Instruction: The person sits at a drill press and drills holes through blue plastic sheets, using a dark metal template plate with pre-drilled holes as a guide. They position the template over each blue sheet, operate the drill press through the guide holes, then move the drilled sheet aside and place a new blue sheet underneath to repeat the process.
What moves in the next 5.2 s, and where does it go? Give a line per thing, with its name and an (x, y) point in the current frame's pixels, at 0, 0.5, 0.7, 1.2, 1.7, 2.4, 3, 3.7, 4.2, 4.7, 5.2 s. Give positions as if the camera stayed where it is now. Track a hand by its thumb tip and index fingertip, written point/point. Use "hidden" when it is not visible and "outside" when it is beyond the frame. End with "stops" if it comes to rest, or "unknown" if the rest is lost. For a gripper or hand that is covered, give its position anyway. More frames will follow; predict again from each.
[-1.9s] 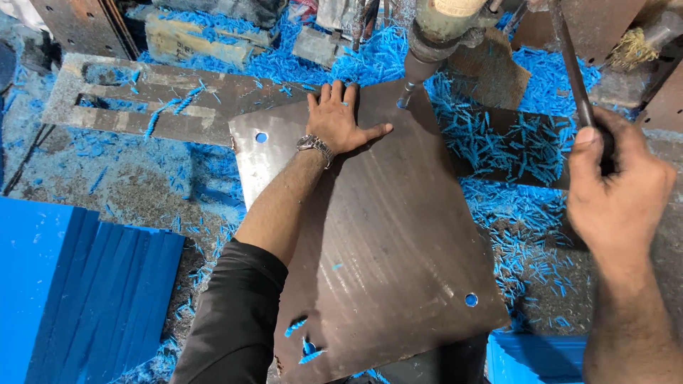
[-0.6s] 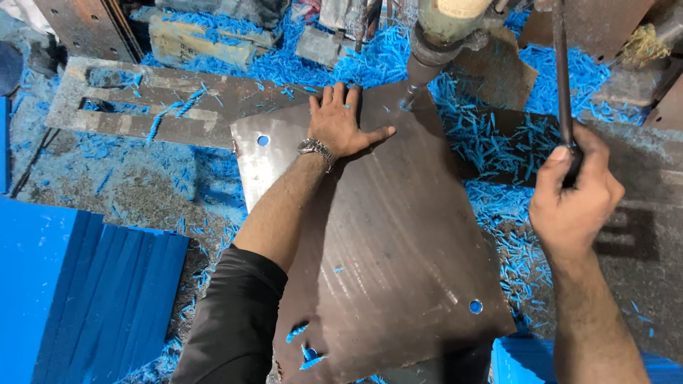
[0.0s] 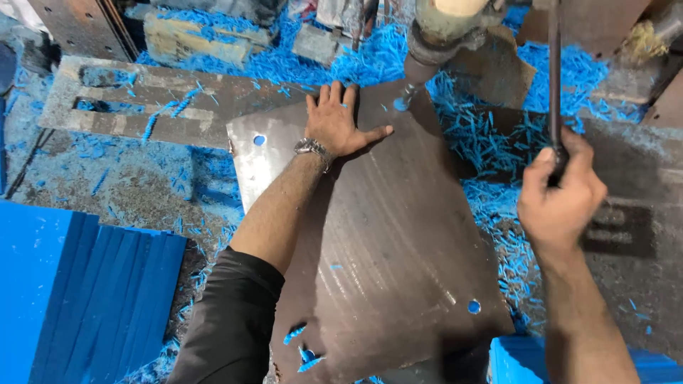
drill press feed lever: (555, 91) (552, 89) (552, 89) (545, 91) (542, 91) (528, 90) (522, 85) (519, 78) (514, 72) (513, 69) (512, 62)
right hand: (546, 154)/(559, 136) (544, 155)/(558, 145) (545, 156)/(552, 150) (532, 157)/(539, 148) (519, 153)/(532, 152) (501, 149)/(520, 148) (492, 140)/(517, 142) (484, 133)/(507, 127) (477, 121)/(500, 115) (477, 108)/(502, 104) (476, 99)/(502, 91)

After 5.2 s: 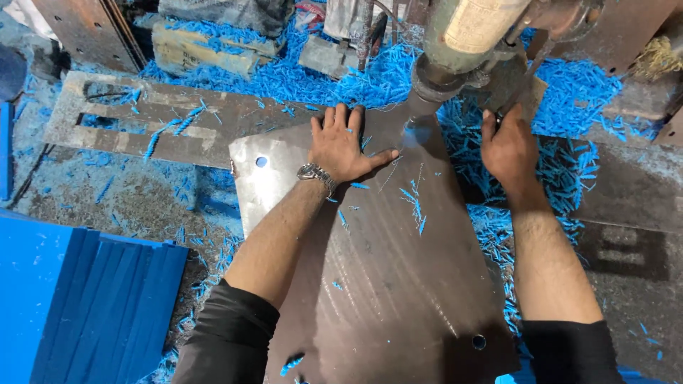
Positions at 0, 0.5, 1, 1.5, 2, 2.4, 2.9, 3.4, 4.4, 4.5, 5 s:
dark metal template plate with corner holes: (365, 259) (366, 261) (366, 259) (364, 259) (362, 258) (364, 256) (367, 256) (368, 256) (370, 259) (371, 262) (332, 260)
drill press feed lever: (525, 80) (521, 71) (523, 64) (517, 65) (511, 65) (510, 59) (524, 78) (549, 110) stops
left hand: (396, 157)/(356, 106) (396, 160)/(357, 110) (396, 161)/(356, 112) (395, 161)/(356, 113) (394, 161)/(353, 112) (394, 161)/(354, 114) (396, 161)/(357, 111) (398, 162)/(359, 113) outside outside outside/(342, 365)
right hand: (486, 115)/(513, 107) (487, 96)/(507, 87) (492, 87)/(521, 64) (493, 76)/(532, 52) (504, 50)/(504, 39) (497, 41)/(509, 21) (492, 106)/(508, 102) unknown

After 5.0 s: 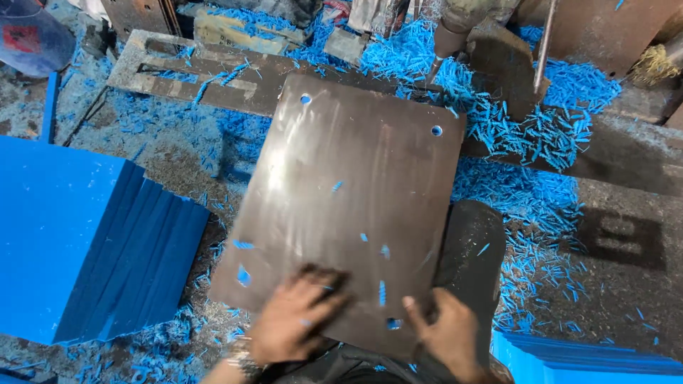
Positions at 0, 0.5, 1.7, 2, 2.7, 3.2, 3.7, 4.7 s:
dark metal template plate with corner holes: (344, 208) (313, 191) (312, 212) (326, 238) (344, 195) stops
left hand: (322, 342)/(350, 291) (213, 283)/(190, 246) (202, 255)/(200, 245) (206, 260)/(204, 249) (229, 201)/(227, 192) (226, 199)/(222, 188) (227, 199)/(221, 188) (228, 201)/(225, 191)
right hand: (406, 300)/(432, 308) (375, 251)/(387, 235) (457, 217)/(474, 207) (471, 288)/(491, 264) (480, 266)/(502, 234) stops

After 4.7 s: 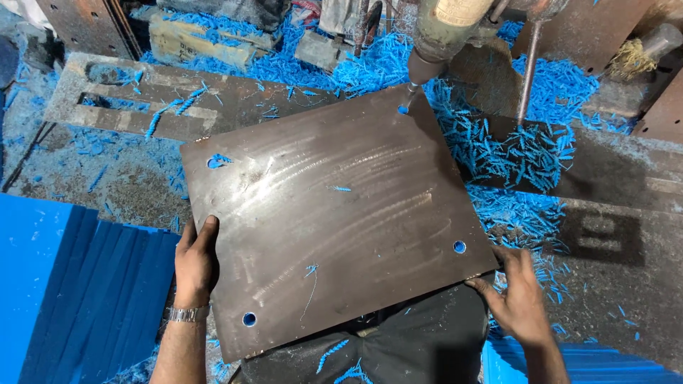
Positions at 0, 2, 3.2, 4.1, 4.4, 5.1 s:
drill press feed lever: (528, 74) (624, 76) (587, 94) (580, 96) (574, 98) (563, 101)
left hand: (210, 220)/(207, 208) (399, 132)/(359, 93) (397, 133)/(357, 93) (398, 132)/(357, 92) (397, 134)/(356, 94) (397, 133)/(358, 101)
right hand: (471, 281)/(495, 246) (646, 131)/(648, 122) (576, 155)/(597, 160) (571, 158)/(585, 163) (563, 160)/(574, 154) (553, 166)/(560, 166)

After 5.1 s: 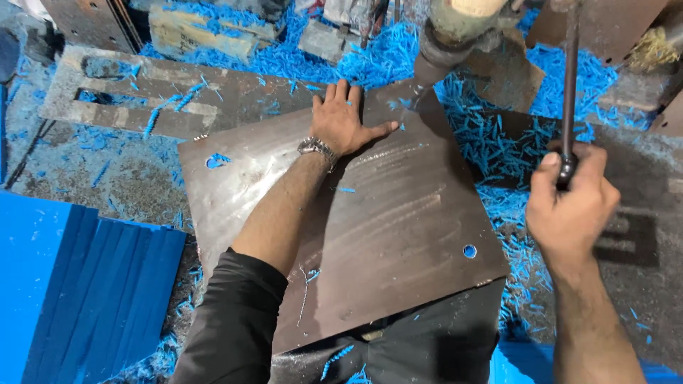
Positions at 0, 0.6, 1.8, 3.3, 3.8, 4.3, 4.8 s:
drill press feed lever: (569, 91) (563, 96) (549, 90) (527, 81) (524, 70) (521, 62) (522, 60)
right hand: (558, 160)/(565, 160) (542, 158)/(551, 158) (513, 153)/(528, 152) (490, 123)/(508, 121) (487, 107)/(511, 103) (484, 98)/(507, 95) (484, 91)/(520, 77)

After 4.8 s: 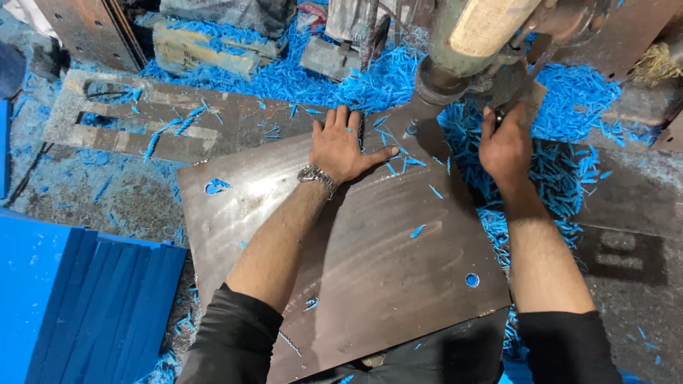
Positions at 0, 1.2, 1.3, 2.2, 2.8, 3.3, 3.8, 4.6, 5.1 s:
drill press feed lever: (525, 83) (517, 68) (510, 63) (517, 59) (534, 86) (560, 126) (531, 91) stops
left hand: (396, 154)/(355, 115) (394, 154)/(354, 118) (392, 155)/(352, 117) (394, 158)/(356, 118) (391, 159)/(352, 120) (394, 156)/(355, 121) (396, 163)/(358, 123) outside/(514, 350) (303, 366)/(297, 320)
right hand: (487, 110)/(524, 97) (493, 85)/(528, 58) (496, 77)/(536, 52) (522, 52)/(508, 37) (500, 35)/(490, 30) (548, 201)/(556, 194) unknown

